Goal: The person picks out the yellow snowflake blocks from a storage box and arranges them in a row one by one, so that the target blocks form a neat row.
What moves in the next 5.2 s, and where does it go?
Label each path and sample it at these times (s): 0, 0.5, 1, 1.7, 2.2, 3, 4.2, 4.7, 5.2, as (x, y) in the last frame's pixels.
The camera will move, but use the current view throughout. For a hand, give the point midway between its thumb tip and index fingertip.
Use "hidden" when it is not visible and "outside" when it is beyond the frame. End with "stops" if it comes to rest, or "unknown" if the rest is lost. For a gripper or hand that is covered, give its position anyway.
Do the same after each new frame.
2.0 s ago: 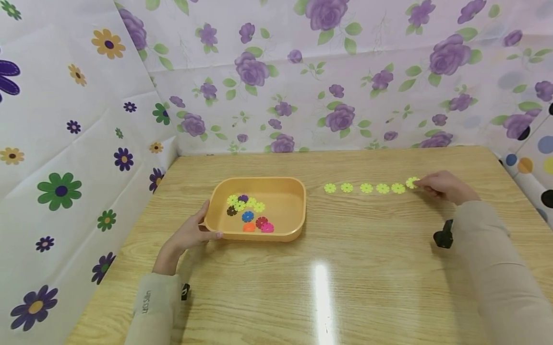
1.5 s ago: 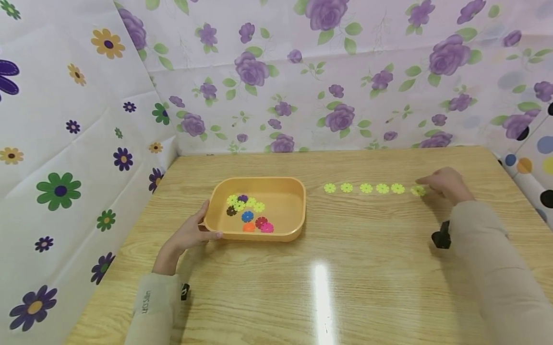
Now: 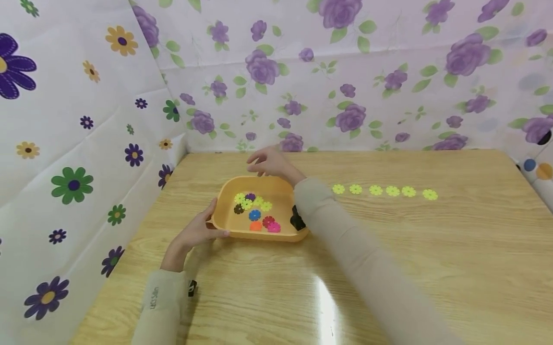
yellow snowflake block: (246, 204) (246, 204) (246, 204) (246, 204) (249, 207) (248, 204) (278, 183) (311, 179) (358, 176)
right hand: (245, 167) (237, 187) (239, 200) (245, 207) (247, 208) (247, 201) (276, 179) (309, 176) (354, 175)

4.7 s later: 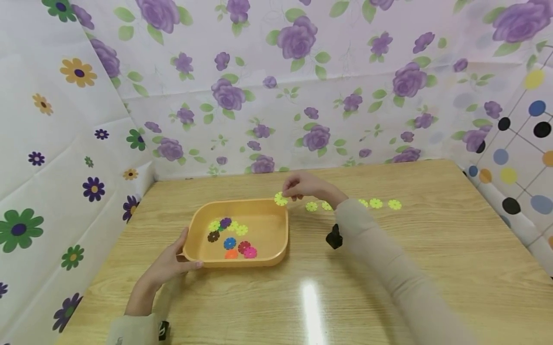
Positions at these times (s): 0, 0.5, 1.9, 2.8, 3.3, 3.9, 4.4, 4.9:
yellow snowflake block: (281, 198) (325, 193) (424, 196) (412, 205) stops
right hand: (280, 195) (323, 190) (419, 193) (406, 195) (351, 174) (285, 170) (241, 173) (222, 187)

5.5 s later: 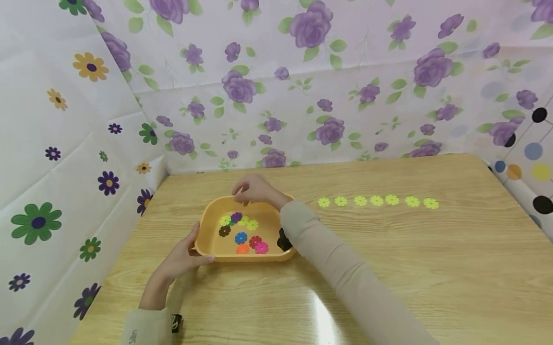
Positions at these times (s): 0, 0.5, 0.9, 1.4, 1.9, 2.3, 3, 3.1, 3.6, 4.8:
right hand: (232, 198) (247, 220) (251, 224) (251, 226) (249, 225) (247, 222) (248, 223) stops

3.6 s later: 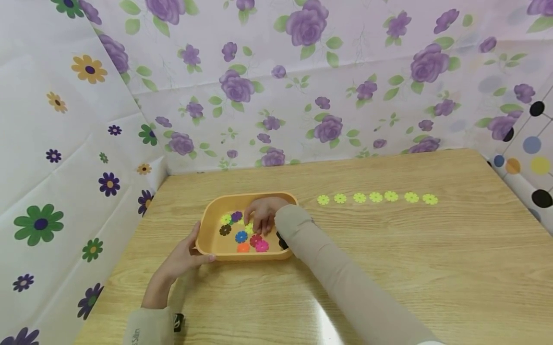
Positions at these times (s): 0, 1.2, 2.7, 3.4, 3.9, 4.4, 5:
yellow snowflake block: (250, 228) (250, 229) (287, 194) (342, 198) (383, 202) (423, 195) (447, 198)
right hand: (248, 226) (251, 225) (289, 198) (341, 199) (380, 202) (420, 194) (441, 197)

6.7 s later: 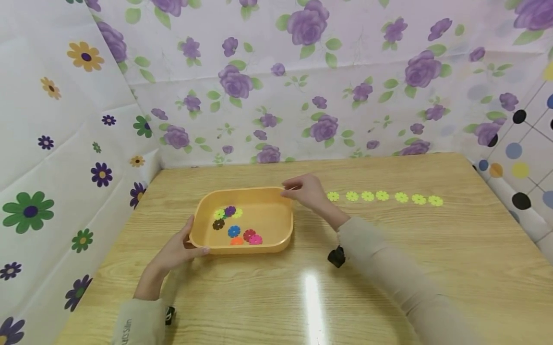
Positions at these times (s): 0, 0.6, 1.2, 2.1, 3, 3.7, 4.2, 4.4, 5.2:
yellow snowflake block: (238, 213) (238, 213) (238, 213) (238, 213) (241, 210) (245, 206) (257, 206) (266, 205) (315, 204)
right hand: (278, 188) (236, 206) (233, 206) (234, 211) (238, 210) (240, 205) (252, 204) (261, 203) (309, 201)

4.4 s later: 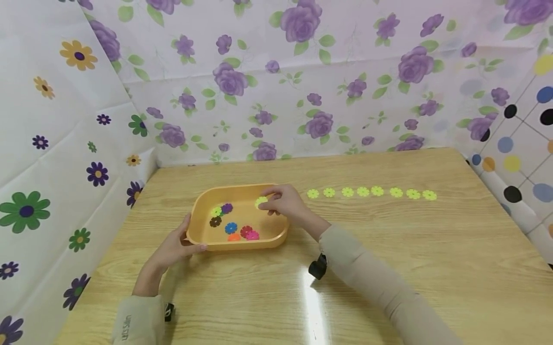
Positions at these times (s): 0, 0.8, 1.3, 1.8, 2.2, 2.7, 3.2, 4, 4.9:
yellow snowflake block: (262, 202) (310, 200) (350, 191) (396, 189) (420, 188) (448, 188) (449, 195) stops
right hand: (257, 200) (305, 197) (344, 189) (388, 186) (413, 184) (437, 187) (437, 190) (383, 177) (307, 184)

